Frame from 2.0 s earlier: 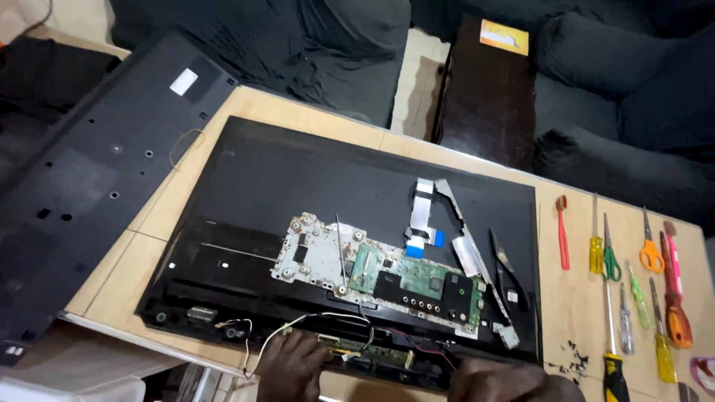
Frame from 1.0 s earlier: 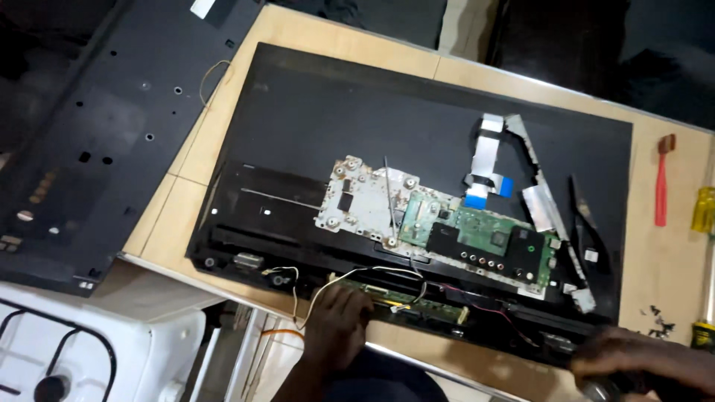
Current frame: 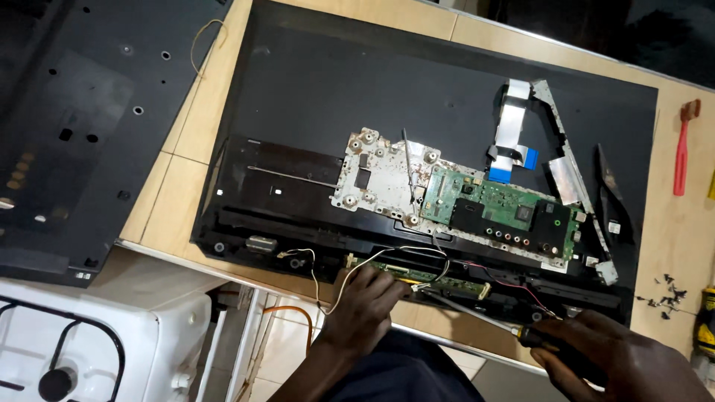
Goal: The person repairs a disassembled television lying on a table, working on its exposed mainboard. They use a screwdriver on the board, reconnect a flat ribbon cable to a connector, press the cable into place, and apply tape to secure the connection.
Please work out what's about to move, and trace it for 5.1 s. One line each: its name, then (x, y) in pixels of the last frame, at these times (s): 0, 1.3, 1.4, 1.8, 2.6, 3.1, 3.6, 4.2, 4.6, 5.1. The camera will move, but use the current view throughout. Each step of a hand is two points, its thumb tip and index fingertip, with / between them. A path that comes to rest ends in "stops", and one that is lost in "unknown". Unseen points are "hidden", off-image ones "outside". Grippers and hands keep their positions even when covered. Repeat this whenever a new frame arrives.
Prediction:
black-handled screwdriver: (525, 335) (519, 334) (519, 334) (515, 331) (510, 330) (502, 328) (477, 321) (466, 317) (472, 315) (481, 310)
right hand: (538, 357)/(529, 325) (531, 356)/(527, 326) (530, 355)/(524, 328) (526, 352)/(518, 327) (523, 348)/(514, 327) (526, 364)/(513, 315) (492, 376)/(493, 313) (483, 368)/(480, 316) (464, 390)/(479, 300) (496, 366)/(499, 318)

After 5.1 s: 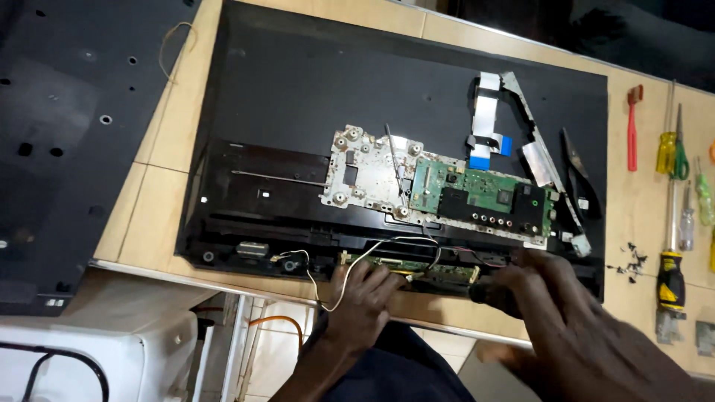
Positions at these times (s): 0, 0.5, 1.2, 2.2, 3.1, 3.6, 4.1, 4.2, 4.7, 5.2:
black-handled screwdriver: (478, 291) (465, 303) (467, 298) (470, 293) (507, 308) (556, 355) (488, 313) (483, 311) (474, 313) (452, 297)
white and red wire harness: (395, 238) (395, 238) (395, 238) (395, 238) (395, 238) (422, 254) (398, 220) (397, 218) (401, 228) (401, 228)
left hand: (379, 305)/(401, 285) (380, 308)/(397, 287) (381, 306)/(398, 285) (381, 308)/(393, 285) (401, 277)/(408, 268) (404, 255)/(412, 247) (396, 277)/(411, 260) (392, 271)/(407, 260) (381, 263)/(406, 258) (389, 268)/(401, 266)
right hand: (498, 342)/(495, 297) (477, 355)/(496, 307) (491, 381)/(476, 295) (483, 336)/(459, 300) (537, 351)/(507, 307) (605, 388)/(618, 377) (509, 322)/(526, 313) (507, 325)/(527, 319) (502, 331)/(518, 319) (468, 348)/(449, 309)

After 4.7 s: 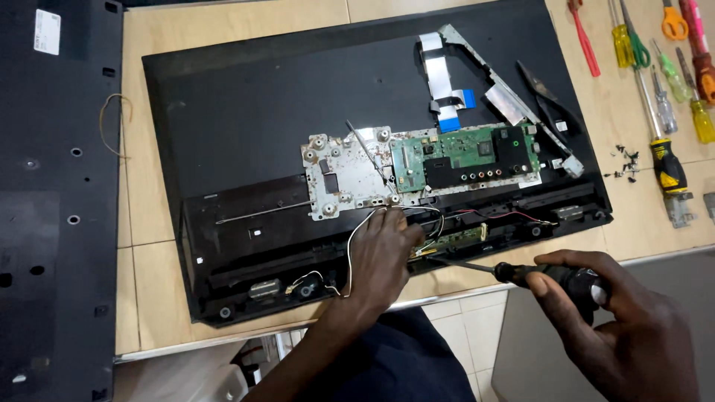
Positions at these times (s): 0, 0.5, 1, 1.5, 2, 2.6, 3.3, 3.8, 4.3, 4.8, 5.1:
black-handled screwdriver: (506, 272) (479, 266) (494, 264) (492, 270) (508, 257) (631, 280) (669, 147) (606, 75) (629, 69) (623, 67) (623, 67)
white and red wire harness: (397, 208) (397, 208) (397, 208) (397, 208) (397, 208) (397, 208) (397, 208) (397, 208) (397, 208) (409, 216) (439, 210)
left hand: (399, 254)/(421, 241) (409, 257)/(419, 251) (397, 292)/(416, 269) (399, 274)/(410, 270) (415, 277)/(419, 270) (431, 277)/(428, 265) (395, 292)/(404, 258) (396, 279)/(394, 259) (432, 283)/(441, 258) (415, 333)/(413, 298) (411, 257)/(419, 255)
right hand: (539, 281)/(550, 264) (513, 308)/(481, 277) (504, 288)/(526, 260) (499, 286)/(507, 265) (537, 279)/(543, 272) (667, 300)/(620, 309) (713, 160)/(705, 164) (638, 81)/(646, 87) (655, 88)/(667, 71) (526, 226)/(520, 211) (528, 220)/(523, 210)

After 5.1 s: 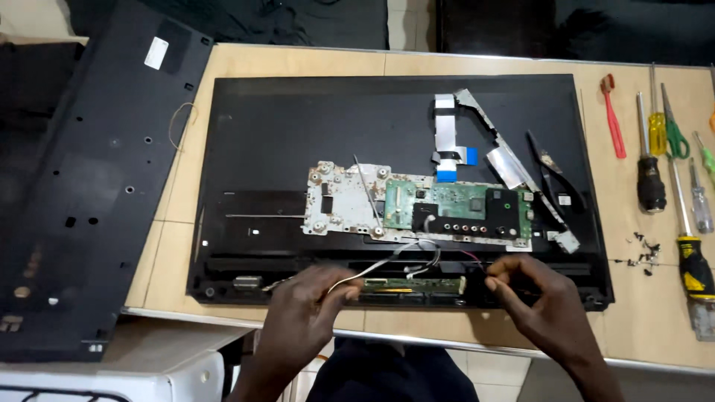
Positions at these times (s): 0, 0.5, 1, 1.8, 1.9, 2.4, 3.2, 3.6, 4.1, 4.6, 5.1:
white flat ribbon cable with blue ends: (446, 136) (446, 136) (446, 136) (446, 136) (446, 136) (446, 136) (446, 136) (446, 136) (447, 132) (438, 149) (398, 189)
white and red wire harness: (397, 252) (393, 244) (404, 239) (404, 203) (426, 199) (397, 369) (394, 221) (397, 204) (390, 220) stops
left hand: (348, 285)/(361, 286) (362, 248)/(377, 230) (330, 280)/(338, 258) (338, 251)/(344, 241) (334, 264)/(348, 258) (333, 287)/(351, 282) (302, 234)/(305, 225) (309, 233)/(315, 217) (321, 249)/(313, 217) (364, 207)/(370, 198) (369, 226)/(369, 191)
right hand: (487, 284)/(487, 274) (447, 262)/(458, 251) (521, 238)/(519, 241) (487, 227)/(503, 208) (489, 250)/(502, 226) (476, 308)/(466, 289) (437, 284)/(438, 276) (467, 226)/(470, 212) (442, 135)/(457, 130) (438, 154)/(439, 164) (411, 218)/(412, 213)

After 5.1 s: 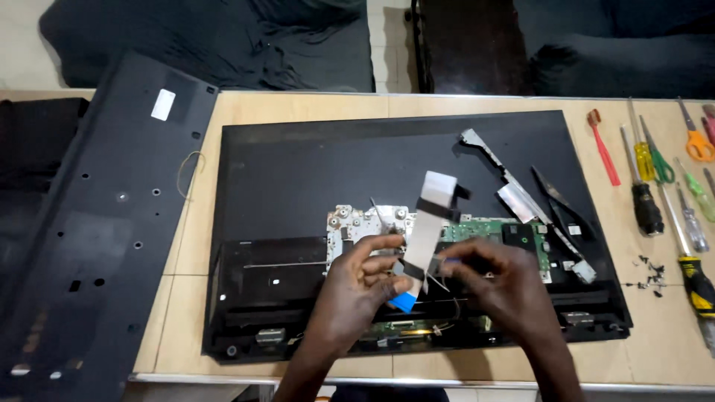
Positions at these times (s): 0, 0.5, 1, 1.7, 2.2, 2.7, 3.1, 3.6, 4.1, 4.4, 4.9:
white flat ribbon cable with blue ends: (426, 237) (390, 252) (381, 262) (393, 263) (384, 260) (399, 257) (407, 261) (395, 252) (374, 258) (377, 252) (386, 266)
left hand: (411, 283)/(402, 244) (295, 286)/(295, 270) (370, 325)/(372, 311) (389, 312)/(384, 307) (392, 310)/(380, 306) (394, 311)/(385, 303) (393, 317)/(386, 304) (397, 323)/(383, 304) (381, 287)/(383, 286) (380, 273)/(374, 280) (383, 275)/(378, 271)
right hand: (445, 268)/(444, 262) (471, 240)/(484, 237) (434, 250)/(434, 243) (450, 249)/(447, 242) (438, 253)/(428, 229) (446, 226)/(445, 218) (436, 227)/(438, 216) (419, 217)/(424, 209) (434, 254)/(436, 250) (440, 271)/(440, 268) (425, 292)/(427, 284)

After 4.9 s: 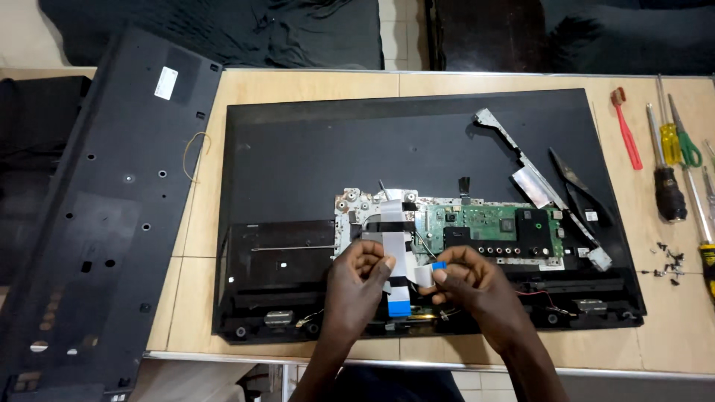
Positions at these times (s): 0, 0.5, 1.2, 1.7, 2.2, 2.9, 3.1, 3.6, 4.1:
white flat ribbon cable with blue ends: (394, 248) (388, 247) (408, 270) (400, 273) (414, 284) (408, 254) (404, 253) (401, 256) (404, 259)
left hand: (392, 258)/(386, 253) (385, 254)/(376, 248) (391, 270)/(402, 280) (391, 272)/(391, 279) (393, 279)/(400, 284) (403, 279)/(392, 258) (400, 284)/(388, 256) (401, 297)/(409, 262) (408, 297)/(409, 263)
right hand: (434, 275)/(437, 267) (452, 279)/(448, 260) (420, 287)/(415, 285) (406, 290)/(406, 284) (430, 275)/(425, 254) (409, 265)/(418, 266) (407, 262)/(415, 258) (409, 270)/(415, 261) (467, 263)/(464, 241)

